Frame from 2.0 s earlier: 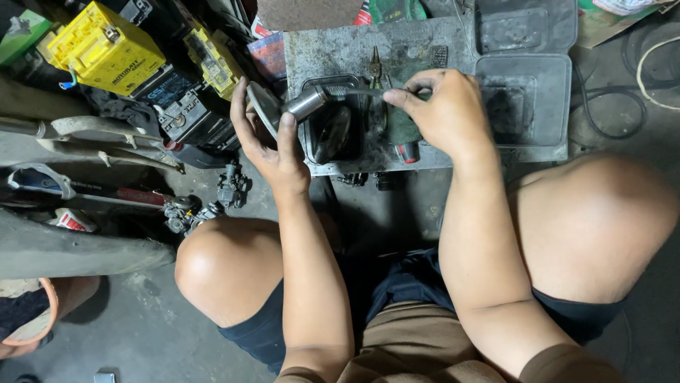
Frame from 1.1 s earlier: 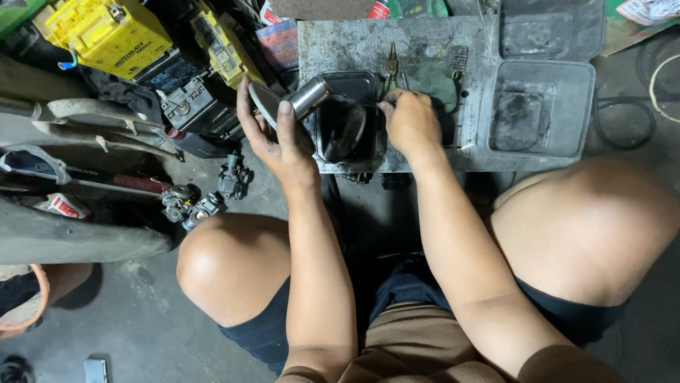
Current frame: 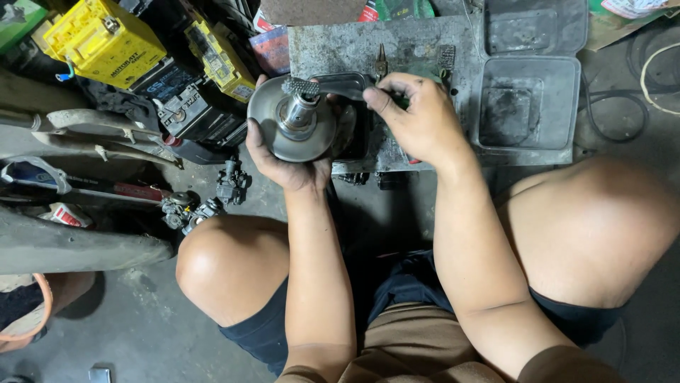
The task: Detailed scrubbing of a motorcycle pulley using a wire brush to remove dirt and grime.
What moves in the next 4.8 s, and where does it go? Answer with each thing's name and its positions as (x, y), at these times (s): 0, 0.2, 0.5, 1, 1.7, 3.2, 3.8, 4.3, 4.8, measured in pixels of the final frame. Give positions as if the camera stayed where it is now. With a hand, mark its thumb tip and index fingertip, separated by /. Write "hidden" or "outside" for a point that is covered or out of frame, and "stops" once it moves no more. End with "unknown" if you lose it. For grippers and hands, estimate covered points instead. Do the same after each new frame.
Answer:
metal pulley with shaft: (292, 117) (293, 117) (288, 117) (277, 116) (289, 119) (296, 110) (270, 117) (274, 116) (281, 115)
wire brush: (348, 93) (357, 83) (370, 83) (378, 96) (383, 89) (385, 95) (363, 97) (374, 95) (379, 95)
left hand: (251, 123)/(263, 77) (254, 120)/(259, 78) (253, 121)/(254, 78) (267, 120)/(251, 74) (284, 109)/(268, 78) (327, 120)/(274, 70) (257, 128)/(233, 82) (274, 127)/(240, 74) (291, 125)/(250, 74)
right hand: (364, 94)/(377, 97) (379, 86)/(390, 89) (388, 85)/(401, 89) (396, 98)/(406, 92) (391, 88)/(405, 74) (408, 94)/(421, 95) (382, 98)/(389, 107) (389, 94)/(403, 89) (392, 93)/(409, 88)

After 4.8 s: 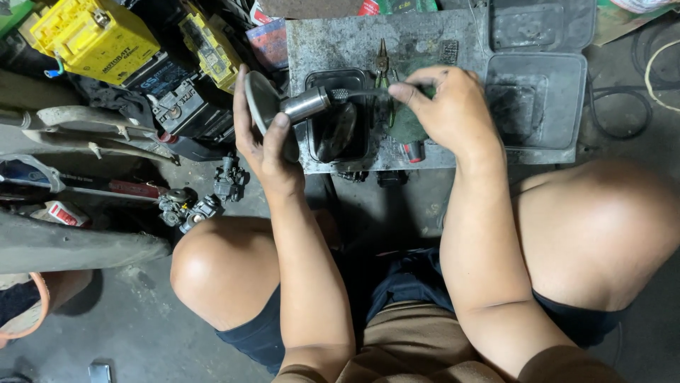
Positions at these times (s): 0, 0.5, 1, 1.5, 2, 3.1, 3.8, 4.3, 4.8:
metal pulley with shaft: (277, 114) (282, 113) (280, 112) (277, 113) (279, 113) (283, 116) (281, 117) (284, 115) (318, 108)
wire brush: (378, 93) (380, 89) (380, 93) (378, 94) (380, 89) (366, 99) (367, 101) (357, 102) hidden
left hand: (288, 125)/(245, 71) (293, 121)/(253, 73) (291, 119)/(251, 73) (281, 121)/(248, 72) (292, 120)/(249, 75) (293, 120)/(252, 84) (294, 119)/(249, 85) (299, 116)/(253, 80) (350, 115)/(300, 74)
right hand: (392, 90)/(409, 85) (395, 84)/(410, 85) (391, 90)/(407, 86) (392, 92)/(408, 89) (398, 89)/(412, 85) (387, 112)/(376, 97) (387, 112)/(377, 100) (365, 86)/(367, 67) (357, 97)/(352, 88)

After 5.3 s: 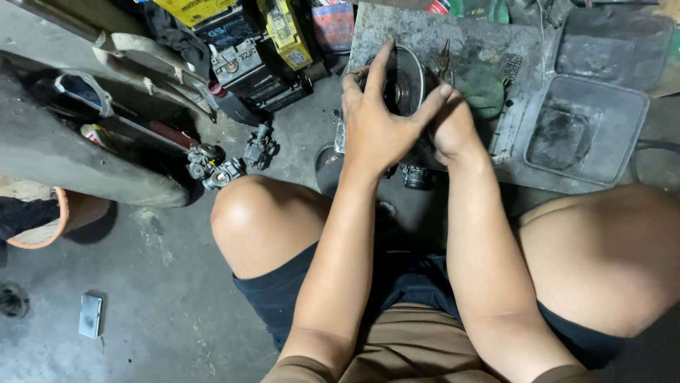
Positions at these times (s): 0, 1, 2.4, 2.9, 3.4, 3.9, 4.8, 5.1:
metal pulley with shaft: (402, 81) (408, 80) (417, 76) (417, 78) (420, 82) (418, 79) (449, 82) (441, 84)
black rag: (183, 40) (183, 40) (215, 97) (281, 146) stops
light grey rag: hidden hidden (183, 51) (178, 44) (183, 54) (172, 58) (392, 204) (389, 204)
left hand: (446, 98)/(389, 42) (217, 98)/(198, 69) (187, 91)/(186, 86) (199, 58)/(195, 58) (183, 63)/(173, 42) (132, 52)/(121, 47) (370, 238)/(372, 227) (360, 103)/(355, 103)
right hand: (427, 91)/(424, 81) (415, 79)/(414, 72) (428, 76)/(422, 73) (442, 72)/(425, 79) (436, 77)/(431, 74) (436, 76)/(425, 66) (455, 98)/(449, 84) (454, 93)/(446, 79)

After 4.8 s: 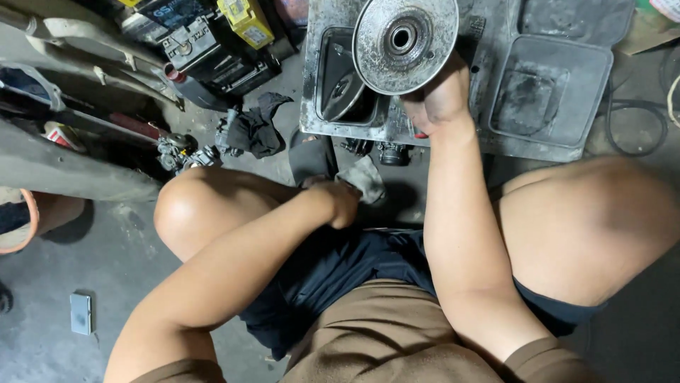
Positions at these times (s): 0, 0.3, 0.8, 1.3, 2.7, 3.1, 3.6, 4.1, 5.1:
metal pulley with shaft: (405, 40) (396, 44) (348, 65) (308, 46) (289, 50) (307, 51) (305, 38) (303, 35) (311, 19)
wire brush: hidden hidden hidden (398, 72) (385, 42) (380, 44) (361, 63) (372, 36) (385, 22)
left hand: (340, 214)/(344, 204) (309, 68)/(306, 69) (323, 32)/(337, 5) (244, 36)/outside (225, 50)/(252, 10) (266, 22)/(261, 7) (294, 17)/outside (310, 21)/outside (318, 4)/outside
right hand: (412, 58)/(407, 44) (410, 52)/(401, 37) (358, 56)/(370, 37) (408, 83)/(422, 88) (418, 55)/(412, 53) (389, 52)/(382, 41) (381, 77)/(372, 68) (394, 59)/(379, 43) (408, 55)/(392, 39)

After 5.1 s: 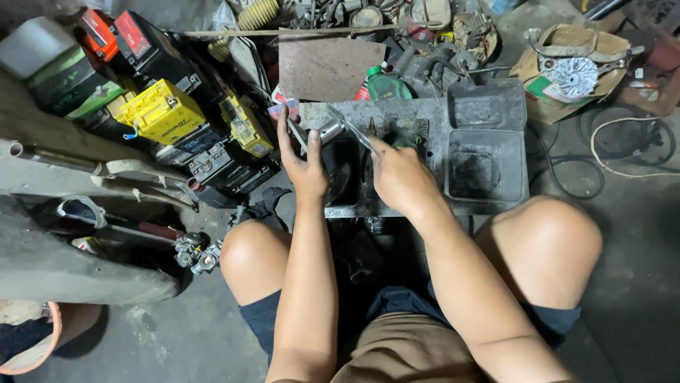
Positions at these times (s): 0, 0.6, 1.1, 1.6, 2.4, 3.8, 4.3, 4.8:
metal pulley with shaft: (312, 138) (314, 141) (310, 145) (317, 153) (316, 153) (304, 150) stops
wire brush: (361, 137) (372, 147) (372, 147) (372, 141) (370, 138) (362, 157) (360, 161) (367, 150)
left hand: (317, 130)/(285, 106) (315, 134)/(288, 112) (301, 132)/(282, 116) (287, 132)/(296, 127) (279, 133)/(309, 131) (268, 150)/(274, 123) (258, 162)/(266, 130) (256, 151)/(279, 111)
right hand: (379, 155)/(367, 145) (388, 165)/(380, 160) (391, 158)/(382, 150) (393, 148)/(380, 140) (391, 147)/(378, 139) (385, 162)/(375, 157) (380, 167)/(369, 161) (391, 158)/(379, 152)

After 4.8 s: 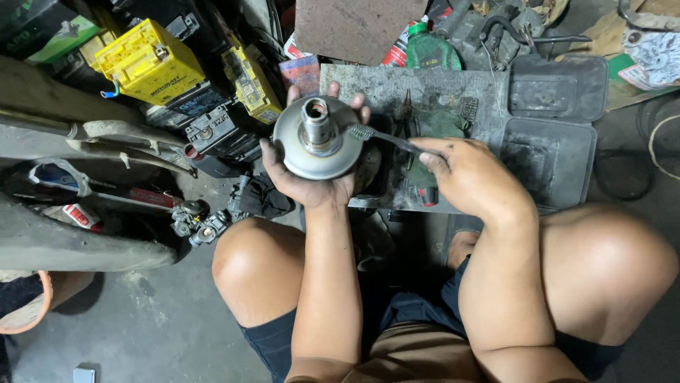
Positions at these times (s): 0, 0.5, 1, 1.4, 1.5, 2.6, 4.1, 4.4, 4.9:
metal pulley with shaft: (318, 137) (348, 147) (348, 154) (351, 156) (352, 155) (324, 143) (317, 139) (317, 139) (323, 139)
wire brush: (397, 141) (410, 118) (408, 128) (400, 143) (403, 136) (409, 137) (384, 143) (384, 156) (392, 151)
left hand: (261, 140)/(290, 86) (291, 123)/(352, 88) (290, 124)/(360, 97) (301, 124)/(366, 103) (301, 125)/(365, 103) (271, 128)/(316, 96) (261, 142)/(292, 102) (260, 142)/(296, 104) (266, 139)/(313, 98)
right hand: (428, 156)/(411, 144) (437, 136)/(420, 117) (436, 145)/(416, 129) (422, 150)/(401, 137) (426, 146)/(406, 133) (430, 153)/(424, 140) (404, 148)/(403, 159) (401, 157)/(400, 168) (409, 156)/(410, 164)

